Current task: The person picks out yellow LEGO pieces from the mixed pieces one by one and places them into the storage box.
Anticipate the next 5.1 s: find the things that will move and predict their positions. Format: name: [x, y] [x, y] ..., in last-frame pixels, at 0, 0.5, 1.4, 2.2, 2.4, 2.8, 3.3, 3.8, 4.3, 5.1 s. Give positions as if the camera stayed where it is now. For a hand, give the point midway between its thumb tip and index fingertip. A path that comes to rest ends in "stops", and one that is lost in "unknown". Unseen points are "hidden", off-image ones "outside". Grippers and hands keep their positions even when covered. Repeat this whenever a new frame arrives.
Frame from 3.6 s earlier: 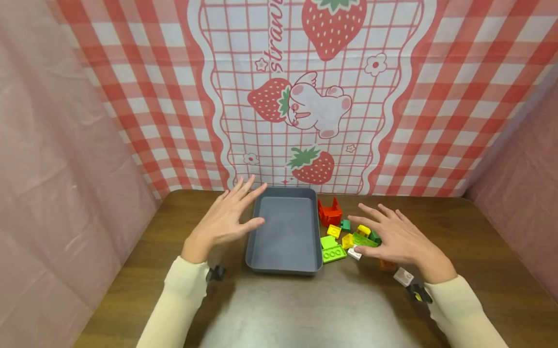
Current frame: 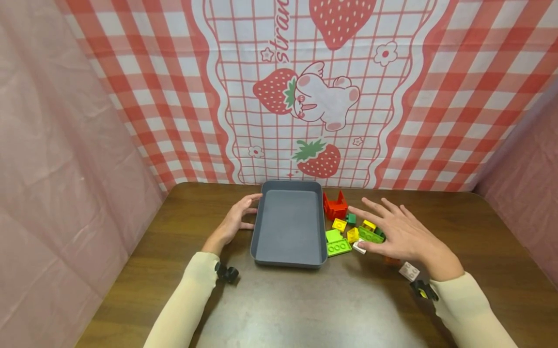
left hand: [262, 196] [268, 208] [267, 214] stops

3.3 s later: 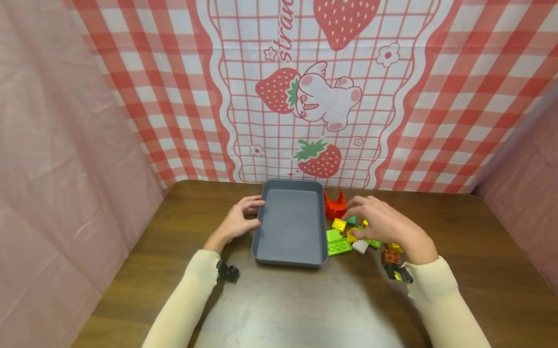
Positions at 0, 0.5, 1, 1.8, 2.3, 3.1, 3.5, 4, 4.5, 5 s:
small yellow LEGO brick: [351, 236] [351, 236] [351, 236] [351, 233] [351, 233] [352, 232] [352, 230] [353, 228] [356, 223] [355, 216]
right hand: [353, 227] [350, 231] [349, 236] [351, 239] [351, 239] [351, 238] [351, 237] [351, 235] [353, 229] [352, 220]

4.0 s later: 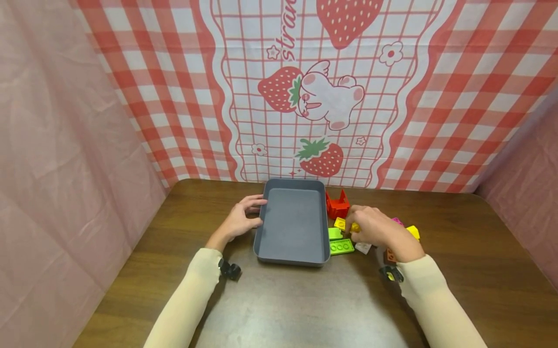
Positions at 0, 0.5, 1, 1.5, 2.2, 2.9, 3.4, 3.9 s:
small yellow LEGO brick: [355, 227] [358, 222] [357, 216] [354, 220] [353, 212] [348, 206] [342, 201] [335, 198]
right hand: [353, 234] [355, 228] [354, 220] [352, 225] [351, 218] [346, 211] [340, 207] [334, 204]

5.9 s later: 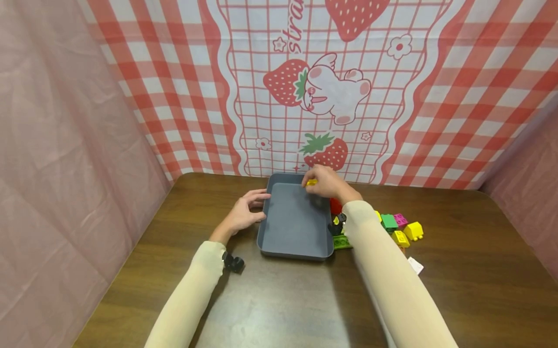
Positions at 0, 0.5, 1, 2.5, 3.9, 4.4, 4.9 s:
small yellow LEGO brick: [311, 183] [309, 185] [309, 189] [308, 194] stops
right hand: [309, 187] [308, 189] [308, 195] [308, 198] [308, 197] [308, 192] [310, 186]

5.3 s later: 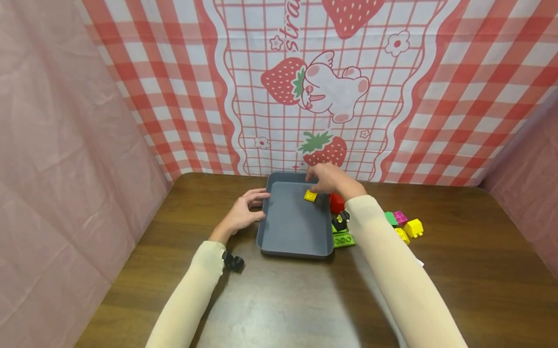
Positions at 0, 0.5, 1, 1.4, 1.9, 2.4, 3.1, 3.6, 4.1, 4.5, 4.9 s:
right hand: [313, 187] [317, 190] [318, 195] [323, 203] [333, 209] [339, 212] [351, 212] [345, 216] [343, 219] stops

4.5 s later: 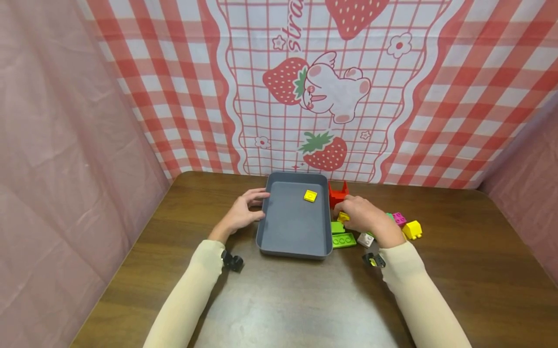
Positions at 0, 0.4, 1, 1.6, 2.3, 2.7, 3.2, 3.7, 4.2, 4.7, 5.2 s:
small yellow LEGO brick: [344, 217] [343, 218] [345, 217] [344, 217] [344, 210] [345, 205] [345, 196] [344, 195] [344, 184] [335, 183] [322, 181]
right hand: [344, 222] [342, 224] [347, 222] [347, 224] [344, 216] [343, 209] [342, 199] [341, 199] [340, 190] [333, 189] [321, 186]

